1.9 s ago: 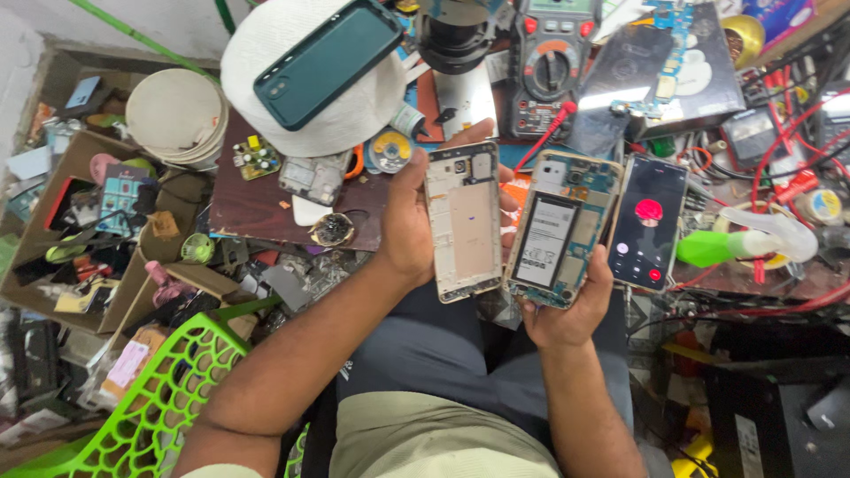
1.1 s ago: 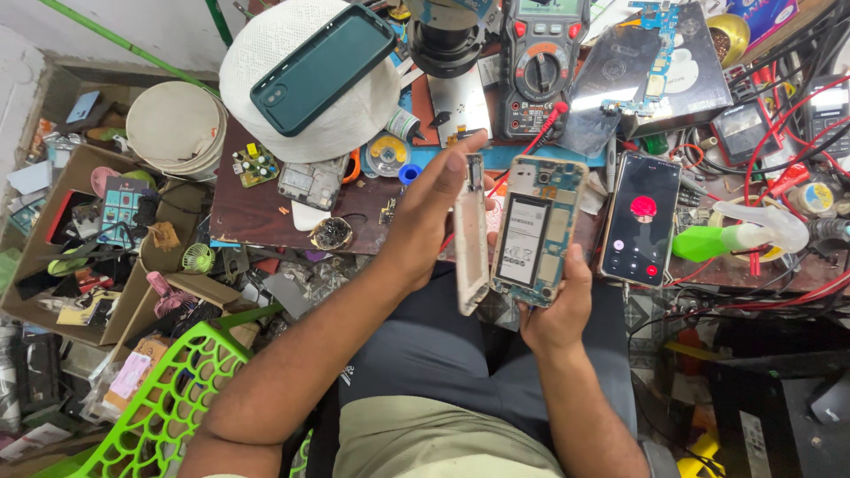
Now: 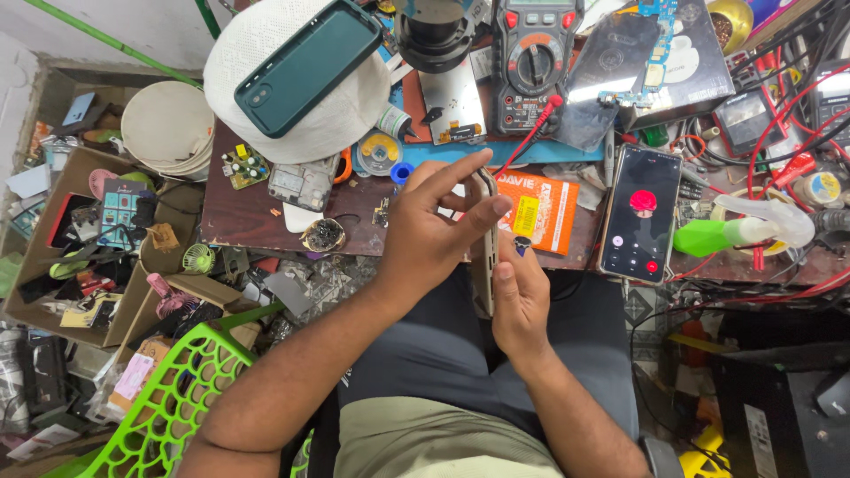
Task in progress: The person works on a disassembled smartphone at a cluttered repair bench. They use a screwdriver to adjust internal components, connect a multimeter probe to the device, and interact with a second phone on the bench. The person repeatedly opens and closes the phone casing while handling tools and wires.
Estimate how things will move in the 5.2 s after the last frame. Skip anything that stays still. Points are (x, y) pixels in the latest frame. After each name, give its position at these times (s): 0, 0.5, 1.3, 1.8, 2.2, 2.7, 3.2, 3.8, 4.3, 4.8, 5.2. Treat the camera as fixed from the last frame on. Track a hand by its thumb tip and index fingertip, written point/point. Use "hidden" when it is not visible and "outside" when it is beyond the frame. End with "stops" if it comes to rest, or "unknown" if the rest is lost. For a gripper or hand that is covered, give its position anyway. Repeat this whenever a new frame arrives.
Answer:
gold phone back housing: (483, 246) (483, 246) (453, 233) (526, 228) (530, 228) (487, 226) (516, 239) (496, 198) (516, 233) (536, 246) (526, 236)
opened phone body with battery and circuit board: (493, 246) (493, 243) (455, 233) (526, 235) (530, 230) (487, 226) (516, 239) (496, 198) (516, 233) (536, 246) (526, 236)
blue precision screwdriver: (522, 247) (522, 248) (485, 287) (616, 244) (610, 255) (601, 270) (623, 269) (567, 276) (622, 261) (625, 254) (627, 249)
left hand: (504, 209)/(485, 155) (511, 227)/(491, 158) (463, 171)/(418, 177) (473, 223)/(480, 209) (463, 208)/(468, 195) (497, 265)/(520, 240) (504, 262)/(508, 242) (492, 265)/(499, 254) (477, 235)/(439, 165) (480, 241)/(485, 222) (476, 225)/(493, 207)
right hand: (505, 268)/(489, 227) (503, 271)/(479, 236) (450, 274)/(459, 256) (551, 234)/(570, 231) (581, 244)/(590, 238) (543, 249)/(543, 255) (543, 253)/(558, 253) (529, 273)/(543, 231) (578, 250)/(567, 244) (592, 253)/(584, 240) (572, 249)/(571, 238)

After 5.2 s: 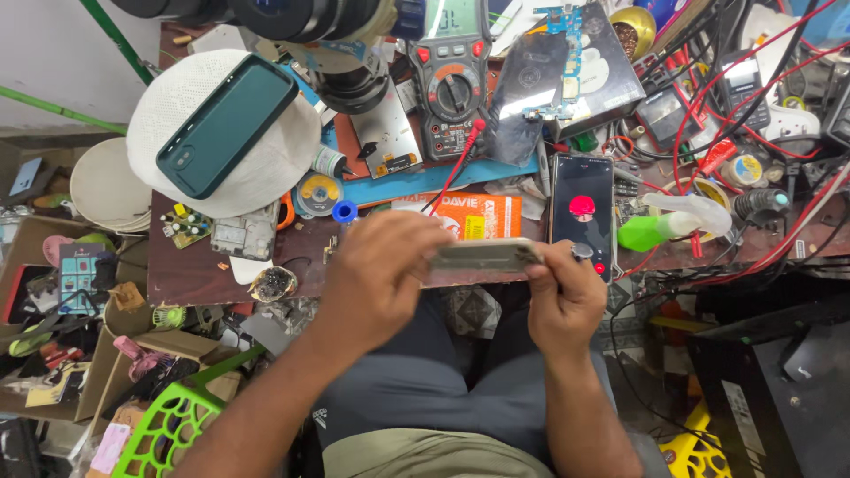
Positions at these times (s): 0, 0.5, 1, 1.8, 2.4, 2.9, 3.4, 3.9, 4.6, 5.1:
gold phone back housing: (481, 255) (472, 277) (462, 273) (469, 260) (462, 280) (375, 228) (538, 263) (492, 239) (463, 249) (465, 248)
opened phone body with battery and circuit board: (481, 255) (472, 277) (462, 273) (469, 260) (462, 280) (375, 228) (538, 263) (492, 239) (463, 249) (465, 248)
blue precision screwdriver: (579, 252) (536, 266) (526, 263) (565, 255) (504, 295) (524, 285) (542, 276) (560, 267) (591, 290) (537, 253)
orange and white printed packet: (467, 218) (467, 218) (467, 218) (467, 218) (467, 218) (467, 218) (459, 225) (475, 270) (459, 237) (459, 237)
left hand: (428, 252)/(440, 234) (454, 275)/(450, 266) (432, 280)/(452, 256) (441, 255)/(416, 247) (456, 261)/(456, 248) (348, 203)/(354, 187) (488, 271)/(480, 233) (426, 276)/(424, 271) (457, 300)/(442, 223) (452, 294)/(448, 224)
right hand: (528, 260)/(527, 248) (490, 282)/(485, 268) (477, 276)/(477, 261) (512, 268)/(514, 263) (469, 287)/(465, 282) (521, 249)/(520, 218) (603, 239)/(591, 234) (529, 246)/(548, 205) (541, 259)/(556, 224) (491, 282)/(497, 249)

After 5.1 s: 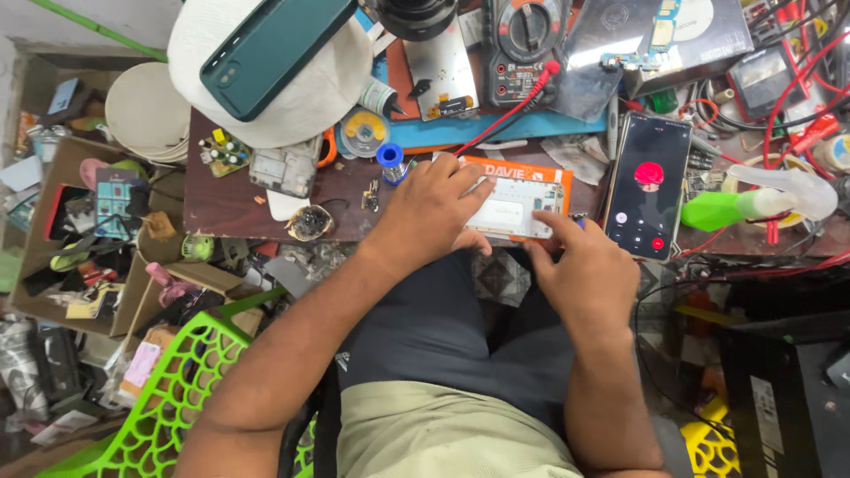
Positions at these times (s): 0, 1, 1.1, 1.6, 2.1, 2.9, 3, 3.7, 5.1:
blue precision screwdriver: (579, 223) (531, 207) (532, 208) (533, 208) (535, 208) (615, 234) (611, 233) (589, 225) (598, 209)
left hand: (483, 255)/(489, 181) (424, 60)/(428, 63) (428, 58)/(431, 64) (441, 51)/(428, 41) (436, 69)/(422, 69) (493, 231)/(491, 222) (492, 227)/(490, 217) (497, 223)/(493, 213) (510, 255)/(508, 232)
right hand: (524, 248)/(537, 214) (482, 224)/(491, 207) (483, 224)/(491, 207) (484, 223)/(493, 206) (484, 223)/(495, 205) (615, 235)/(694, 225) (611, 232)/(688, 221) (589, 226)/(654, 212) (593, 213)/(648, 204)

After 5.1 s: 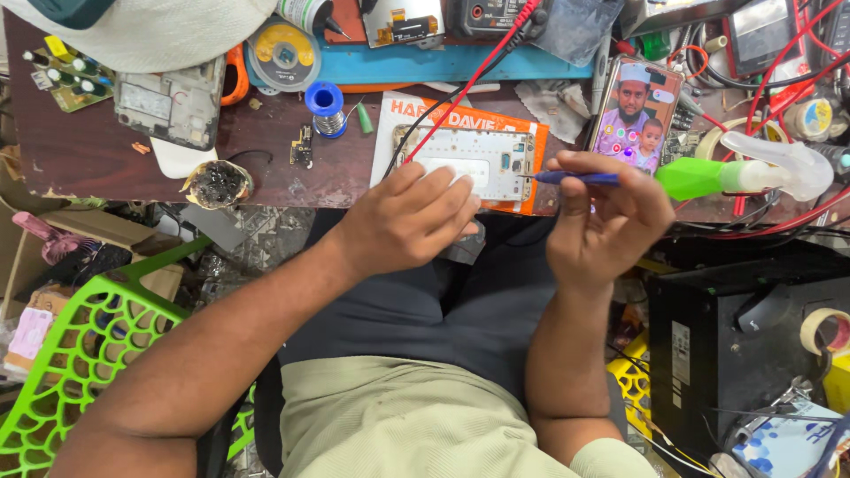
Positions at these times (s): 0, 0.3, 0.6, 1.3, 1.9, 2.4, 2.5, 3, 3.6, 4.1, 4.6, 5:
gold phone back housing: (465, 162) (463, 162) (464, 163) (466, 162) (466, 162) (466, 162) (466, 161) (459, 164) (436, 154) (438, 156) (446, 161) (450, 161)
opened phone body with battery and circuit board: (465, 162) (463, 162) (464, 163) (466, 162) (466, 162) (466, 162) (466, 161) (459, 164) (436, 154) (438, 156) (446, 161) (450, 161)
blue precision screwdriver: (571, 178) (551, 172) (547, 170) (538, 172) (546, 163) (544, 165) (543, 164) (557, 173) (804, 191) outside hidden hidden
left hand: (471, 225)/(471, 199) (458, 216)/(472, 197) (456, 218)/(473, 196) (458, 218)/(475, 195) (459, 218)/(476, 195) (459, 219)/(476, 196) (459, 218)/(476, 195) (448, 218)/(465, 198) (436, 209)/(443, 187) (438, 215)/(447, 190) (444, 217)/(455, 195) (447, 216)/(460, 194)
right hand: (565, 180)/(627, 177) (543, 175)/(593, 163) (542, 174)/(588, 163) (535, 160)/(572, 139) (547, 160)/(585, 133) (539, 165)/(575, 144) (542, 165)/(576, 145) (572, 164)/(601, 152) outside outside (585, 230)/(579, 210) (640, 198)/(638, 177)

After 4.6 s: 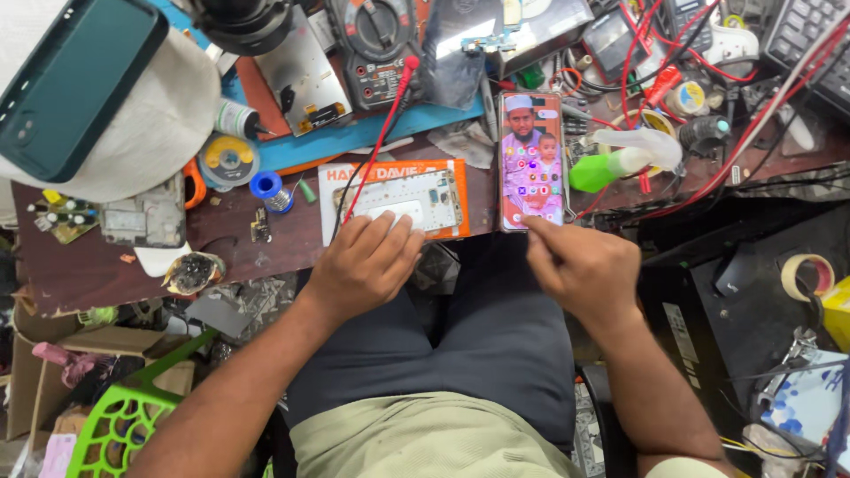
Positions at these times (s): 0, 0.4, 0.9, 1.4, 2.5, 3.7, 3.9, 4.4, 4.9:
right hand: (535, 232)/(524, 216) (566, 192)/(559, 176) (582, 180)/(565, 159) (571, 182)/(556, 166) (586, 171)/(578, 144) (570, 172)/(575, 144) (567, 169)/(571, 143) (572, 174)/(575, 146) (567, 180)/(561, 154)

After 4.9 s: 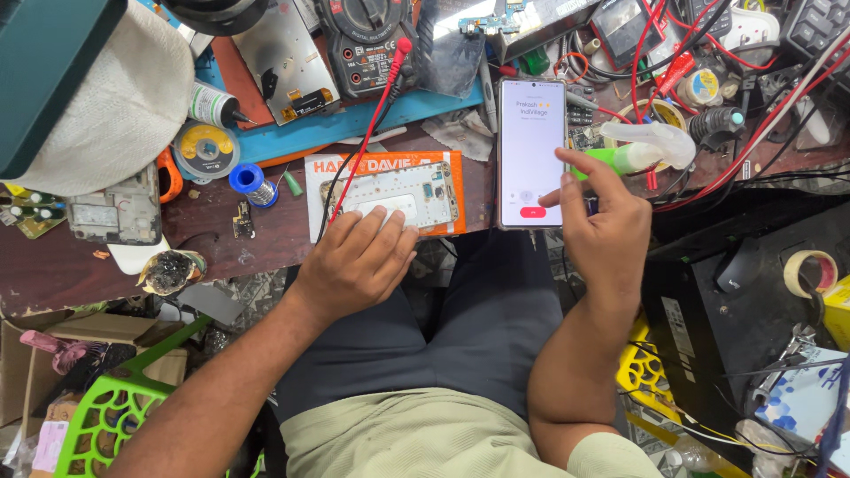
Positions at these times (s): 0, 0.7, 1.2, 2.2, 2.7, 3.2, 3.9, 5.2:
blue precision screwdriver: (592, 206) (547, 216) (474, 251) (530, 210) (518, 262) (552, 354) (520, 354) (522, 195)
left hand: (408, 251)/(410, 226) (377, 212)/(373, 203) (309, 64)/(306, 70) (392, 249)/(397, 248) (429, 286)/(414, 279) (445, 334)/(429, 320) (430, 307)/(417, 297) (389, 243)/(364, 206)
right hand: (569, 175)/(563, 148) (541, 234)/(526, 187) (477, 265)/(437, 241) (539, 203)/(569, 179) (564, 272)/(601, 243) (618, 398)/(636, 374) (456, 343)/(499, 365) (499, 199)/(546, 157)

